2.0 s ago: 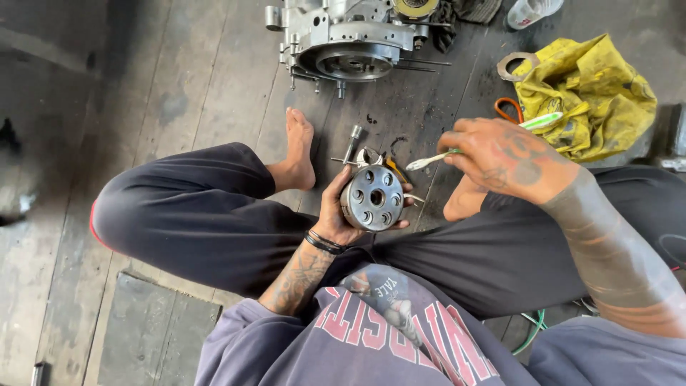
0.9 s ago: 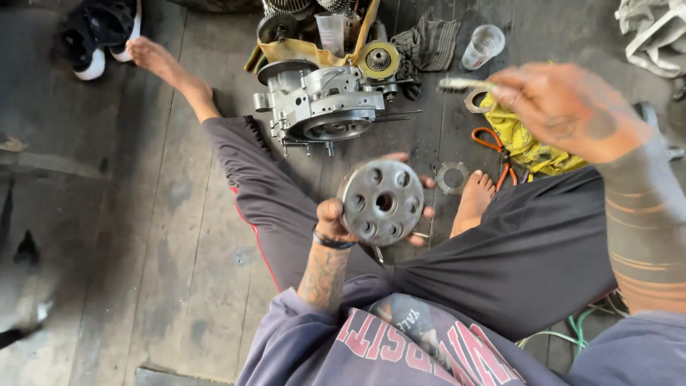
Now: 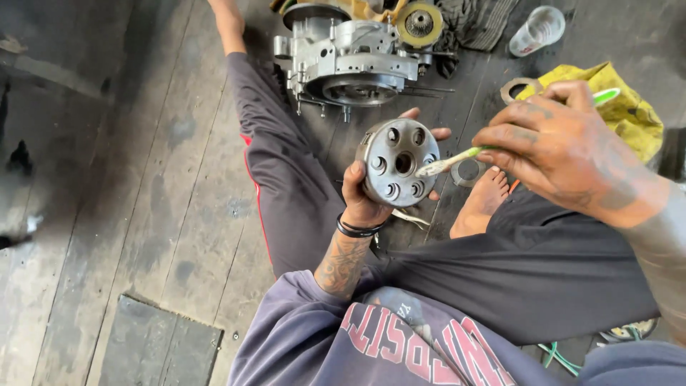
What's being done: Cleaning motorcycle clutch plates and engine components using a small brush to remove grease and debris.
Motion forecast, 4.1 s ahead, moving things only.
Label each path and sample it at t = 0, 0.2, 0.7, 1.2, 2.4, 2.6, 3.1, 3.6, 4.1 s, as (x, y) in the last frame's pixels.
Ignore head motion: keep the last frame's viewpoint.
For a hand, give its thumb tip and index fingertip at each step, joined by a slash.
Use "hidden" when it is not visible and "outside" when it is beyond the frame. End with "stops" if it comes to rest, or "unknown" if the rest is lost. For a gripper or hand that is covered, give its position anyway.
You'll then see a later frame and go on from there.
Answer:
round metal clutch assembly: (400, 163) (412, 169) (439, 169) (445, 176) (449, 183) (454, 188) (442, 165) (439, 159) (383, 163)
green and white toothbrush: (514, 135) (519, 139) (491, 183) (473, 179) hidden hidden hidden (528, 172) (548, 135)
left hand: (361, 163)/(415, 110) (394, 184)/(421, 112) (448, 201)/(445, 123) (464, 217)/(441, 119) (470, 228)/(439, 133) (473, 238)/(453, 143) (470, 210)/(431, 120) (463, 204)/(429, 118) (338, 166)/(388, 112)
right hand: (486, 159)/(480, 142) (480, 153)/(474, 145) (489, 197)/(482, 180) (496, 190)/(474, 186) (490, 186)/(479, 203) (497, 192)/(472, 192) (493, 193)/(475, 180) (484, 163)/(475, 154) (529, 146)/(538, 127)

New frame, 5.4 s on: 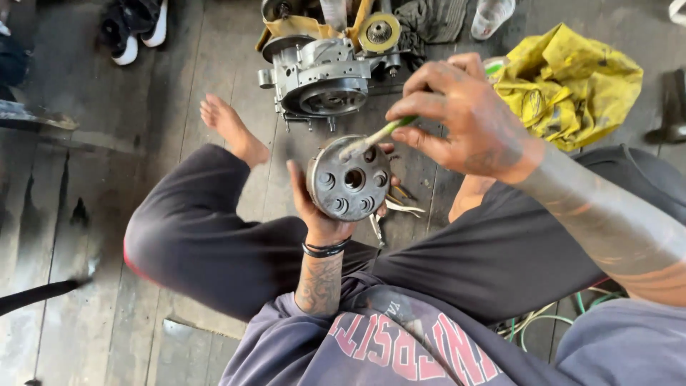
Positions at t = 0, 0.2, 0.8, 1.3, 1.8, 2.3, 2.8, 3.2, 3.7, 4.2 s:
round metal clutch assembly: (350, 178) (357, 182) (331, 125) (350, 132) (362, 154) (367, 161) (372, 163) (375, 166) (377, 169) (382, 170)
green and white toothbrush: (413, 116) (416, 81) (385, 92) (386, 110) (398, 129) (403, 135) (407, 135) (412, 137) stops
left hand: (317, 178)/(364, 149) (323, 181)/(362, 151) (294, 118)/(339, 90) (325, 130)/(351, 103) (339, 150)/(353, 128) (348, 158)/(353, 142) (353, 171)/(352, 163) (361, 184)/(362, 175) (364, 165)/(381, 165) (334, 167)/(351, 165)
right hand: (397, 135)/(393, 120) (399, 92)/(396, 81) (361, 176)/(351, 73) (358, 186)/(357, 70) (359, 179)/(363, 93) (355, 180)/(368, 97) (363, 181)/(371, 102) (368, 184)/(373, 107) (377, 185)/(374, 113) (380, 182)/(377, 109)

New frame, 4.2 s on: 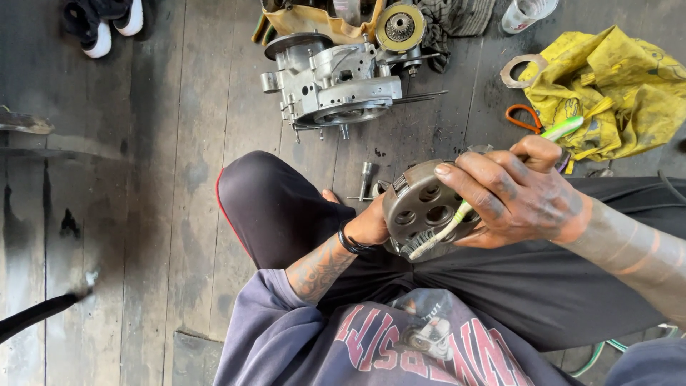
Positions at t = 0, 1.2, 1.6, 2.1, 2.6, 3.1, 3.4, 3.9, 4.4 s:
round metal clutch assembly: (430, 207) (423, 212) (422, 211) (419, 210) (424, 207) (420, 189) (406, 175) (393, 150) (396, 145)
green and white toothbrush: (486, 191) (466, 189) (465, 188) (464, 189) (470, 185) (462, 153) (482, 115) (448, 103) (452, 72)
left hand: (369, 192)/(387, 189) (344, 201)/(367, 195) (338, 198)/(362, 190) (374, 173)/(409, 163) (391, 169)/(433, 155) (376, 155)/(427, 156) (363, 141)/(430, 128) (344, 123)/(407, 99) (344, 118)/(407, 91)
right hand: (439, 236)/(440, 162) (425, 238)/(424, 166) (431, 233)/(421, 167) (429, 237)/(421, 167) (430, 239)/(428, 159) (449, 247)/(418, 134) (449, 132)/(456, 128) (411, 129)/(424, 112) (418, 91)/(433, 79)

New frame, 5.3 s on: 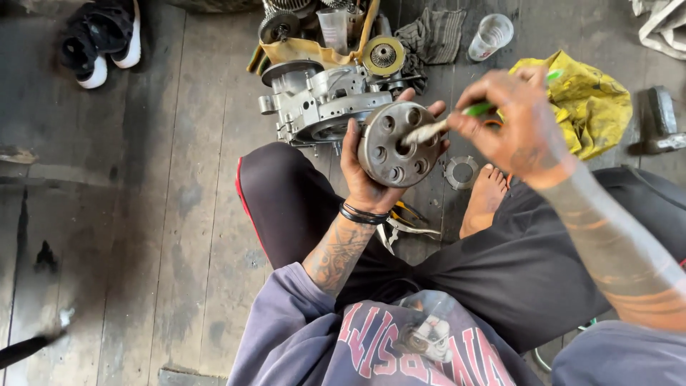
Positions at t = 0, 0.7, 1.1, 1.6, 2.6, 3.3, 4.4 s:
round metal clutch assembly: (400, 145) (390, 142) (386, 145) (386, 147) (395, 149) (402, 150) (409, 152)
green and white toothbrush: (480, 108) (490, 101) (489, 110) (499, 108) (480, 115) (468, 117) (468, 102)
left hand: (351, 121)/(410, 92) (340, 119)/(402, 89) (338, 123)/(399, 91) (336, 127)/(398, 95) (348, 125)/(409, 98) (358, 123)/(417, 103) (368, 126)/(423, 108)
right hand: (449, 120)/(460, 112) (447, 116)/(468, 109) (445, 130)/(466, 118) (450, 129)/(474, 115) (440, 137)/(456, 128) (429, 134)/(440, 117) (430, 120)/(451, 113)

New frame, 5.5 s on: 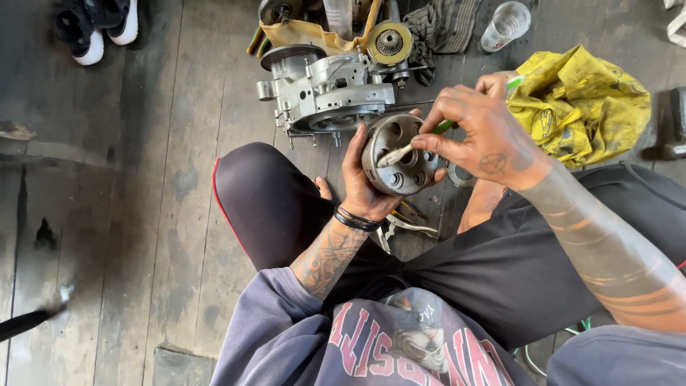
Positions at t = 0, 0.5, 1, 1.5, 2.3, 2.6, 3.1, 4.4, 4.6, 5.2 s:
round metal clutch assembly: (401, 154) (392, 147) (388, 146) (380, 143) (390, 148) stops
green and white toothbrush: (448, 124) (454, 119) (462, 119) (476, 111) (507, 102) (514, 84) (509, 90) (457, 115) (449, 117) (453, 112)
left hand: (361, 125)/(412, 116) (348, 122)/(398, 112) (346, 123)/(401, 107) (335, 123)/(398, 97) (346, 127)/(410, 102) (352, 127)/(415, 104) (356, 131)/(418, 108) (351, 123)/(405, 113) (352, 123)/(403, 119) (351, 117)/(405, 117)
right hand: (414, 146)/(427, 139) (419, 136)/(433, 136) (423, 134)/(439, 137) (436, 129)/(456, 127) (459, 123)/(480, 121) (457, 97)/(485, 94) (454, 105)/(479, 104) (419, 123)/(428, 122) (412, 125)/(423, 123) (415, 126)/(422, 122)

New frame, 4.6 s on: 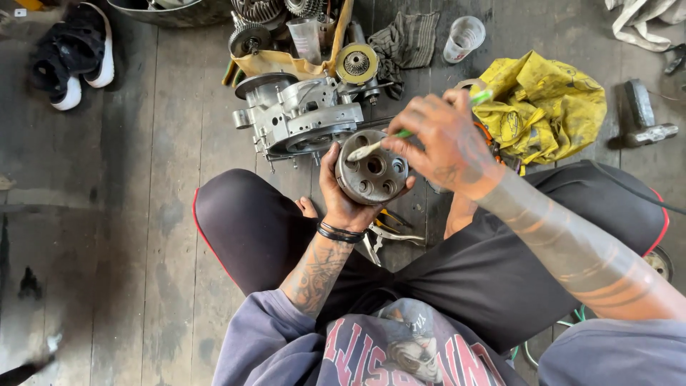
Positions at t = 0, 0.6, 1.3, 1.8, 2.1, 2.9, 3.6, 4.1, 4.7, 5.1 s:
green and white toothbrush: (416, 129) (419, 124) (412, 123) (398, 148) (397, 151) (399, 150) (402, 147) (409, 138) (411, 127) (408, 128)
left hand: (327, 141)/(377, 133) (326, 136)/(378, 131) (329, 133)/(379, 127) (326, 136)/(369, 129) (327, 135)/(369, 124) (336, 145)/(372, 133) (340, 142)/(375, 133) (339, 138)/(379, 130) (342, 136)/(383, 133) (343, 132)/(385, 131)
right hand: (382, 140)/(393, 136) (385, 140)/(392, 136) (381, 136)/(390, 130) (366, 162)/(377, 155) (367, 159)/(376, 155) (370, 165)/(378, 157) (376, 166)/(386, 154) (380, 153)/(392, 144) (381, 145)/(394, 138) (383, 138)/(394, 135)

